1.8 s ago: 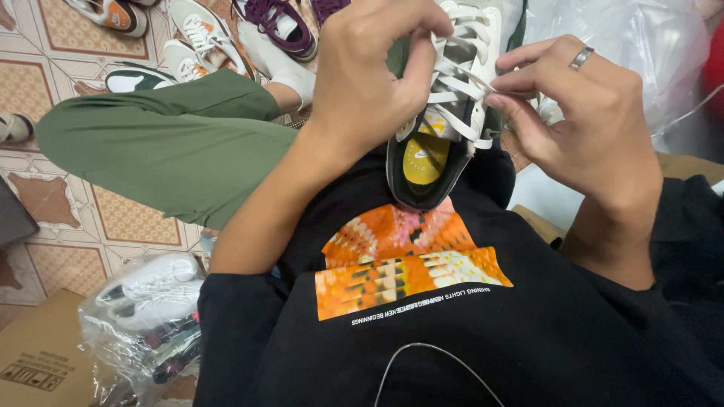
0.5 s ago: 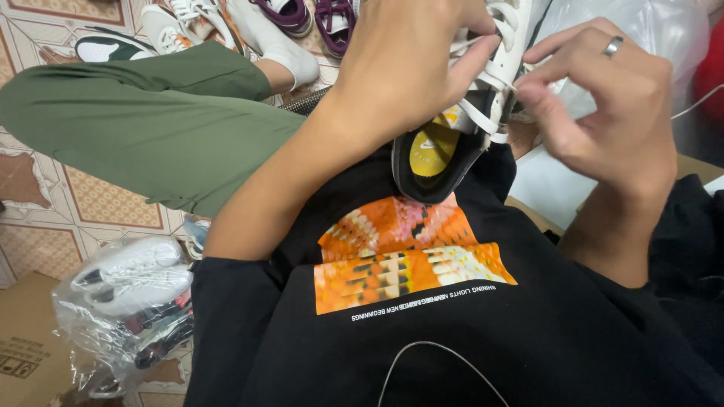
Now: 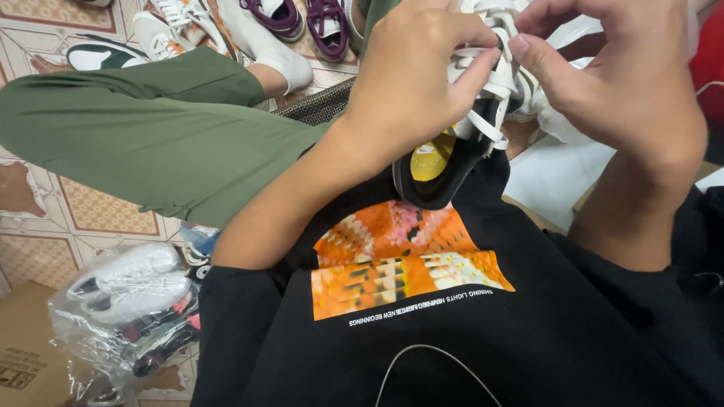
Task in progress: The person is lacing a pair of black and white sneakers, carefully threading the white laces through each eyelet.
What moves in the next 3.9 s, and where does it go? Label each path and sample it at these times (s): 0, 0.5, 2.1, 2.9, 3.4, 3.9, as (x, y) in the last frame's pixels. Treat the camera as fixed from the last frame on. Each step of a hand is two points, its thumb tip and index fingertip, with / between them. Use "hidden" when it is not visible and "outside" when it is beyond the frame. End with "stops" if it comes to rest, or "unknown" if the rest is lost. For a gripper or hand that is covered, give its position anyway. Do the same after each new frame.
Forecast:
white shoelace: (498, 57) (487, 44) (491, 48) (483, 49) (495, 56) (500, 60)
left hand: (491, 57)/(487, 50) (478, 51)/(470, 46) (459, 35)/(472, 6) (452, 40)/(448, 17) (474, 62)/(443, 65) (472, 65)/(471, 46)
right hand: (524, 42)/(531, 22) (547, 25)/(532, 9) unknown

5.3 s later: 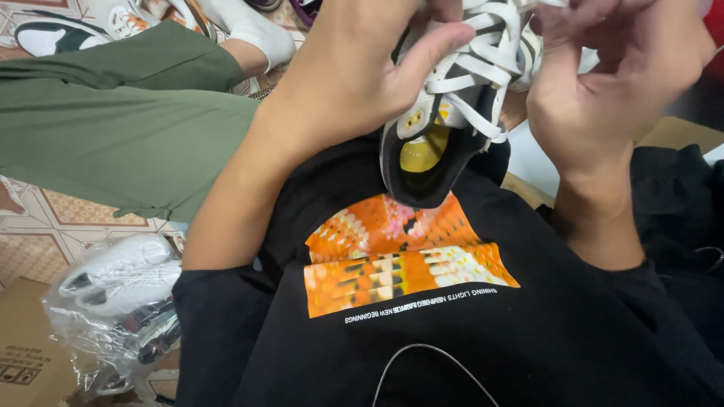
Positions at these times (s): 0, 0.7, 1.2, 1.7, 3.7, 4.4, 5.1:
black and white sneaker with yellow insole: (455, 81) (449, 82) (450, 79) (460, 84) (455, 85) (471, 87) (473, 83)
white shoelace: (484, 54) (474, 56) (472, 42) (487, 54) (487, 59) (498, 51) (498, 50)
left hand: (461, 32)/(450, 18) (450, 29)/(448, 9) (420, 28)/outside (469, 31)/(434, 44) unknown
right hand: outside/(579, 14) (524, 22)/outside (486, 77)/outside (504, 58)/outside outside (492, 62)/outside (497, 54)/outside

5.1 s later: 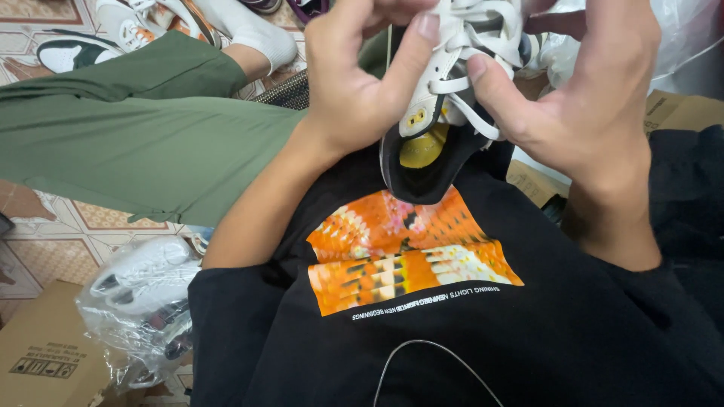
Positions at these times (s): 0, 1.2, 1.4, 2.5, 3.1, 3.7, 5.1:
white shoelace: (473, 47) (464, 58) (469, 59) (495, 50) (495, 44) (486, 49) (479, 62)
left hand: (426, 26)/(422, 14) (425, 26)/(423, 13) (418, 23)/(420, 6) (448, 70)/(441, 8) (449, 67)/(440, 10) (447, 70)/(443, 12) (427, 78)/(443, 21)
right hand: (480, 49)/outside (496, 89)/(511, 48) (510, 89)/(516, 60) (606, 56)/(606, 92) (583, 49)/(567, 56) (548, 56)/(549, 84) (548, 56)/(529, 107)

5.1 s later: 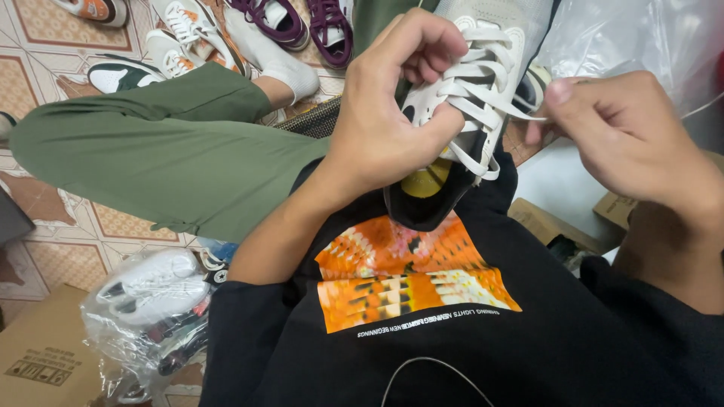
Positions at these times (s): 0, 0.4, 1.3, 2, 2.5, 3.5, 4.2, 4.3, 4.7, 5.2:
black and white sneaker with yellow insole: (466, 107) (461, 103) (468, 126) (473, 159) (473, 159) (473, 159) (482, 127) (485, 127) stops
white shoelace: (489, 96) (490, 92) (553, 120) (545, 111) (532, 114) (433, 110) (466, 109) (468, 110) (472, 113) (476, 105)
left hand: (442, 106)/(459, 60) (442, 99)/(444, 53) (473, 109)/(495, 81) (493, 143)/(519, 126) (488, 182)/(520, 166) (325, 91)/(302, 64) (473, 144)/(473, 126) (473, 143)/(471, 124) (477, 144)/(472, 135) (478, 133)/(479, 120)
right hand: (551, 94)/(534, 138) (562, 114)/(573, 138) (667, 178)/(662, 154) (627, 103)/(640, 108) (613, 121)/(598, 95) (506, 91)/(517, 93) (506, 94)/(523, 102) (505, 96)/(522, 106) (502, 98)/(522, 111) (492, 107)/(505, 112)

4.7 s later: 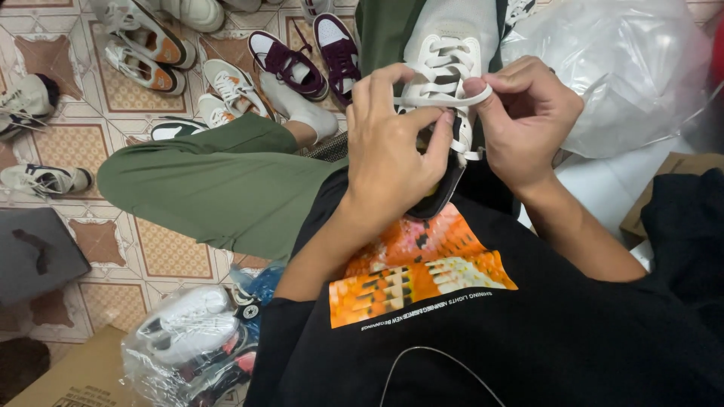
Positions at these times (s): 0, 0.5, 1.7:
left hand: (448, 119)/(445, 115) (450, 112)/(449, 101) (430, 148)/(431, 143)
right hand: (470, 84)/(488, 92) (462, 93)/(473, 94) (472, 128)/(474, 98)

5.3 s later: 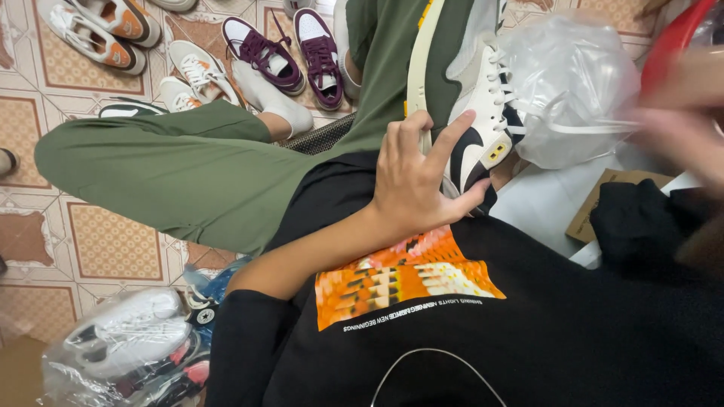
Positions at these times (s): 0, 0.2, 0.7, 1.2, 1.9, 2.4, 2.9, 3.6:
black and white sneaker with yellow insole: (466, 90) (460, 92) (453, 95) (456, 102) (453, 98) (447, 96) (446, 95) (461, 101)
white shoelace: (511, 104) (496, 90) (488, 75) (487, 81) (479, 78) (470, 78) (469, 80) (481, 96)
left hand: (483, 178)/(471, 113) (482, 180)/(470, 115) (479, 174)/(461, 109) (470, 171)/(454, 106) (454, 167)/(458, 98) (446, 167)/(454, 100) (442, 169)/(451, 101) (427, 168)/(447, 103)
right hand: (578, 117)/(582, 131) (516, 118)/(525, 116) (486, 114)/(500, 106) (499, 109)/(502, 97) (485, 111)/(483, 111) (472, 105)/(478, 119) (474, 104)/(470, 103) (512, 121)/(524, 125)

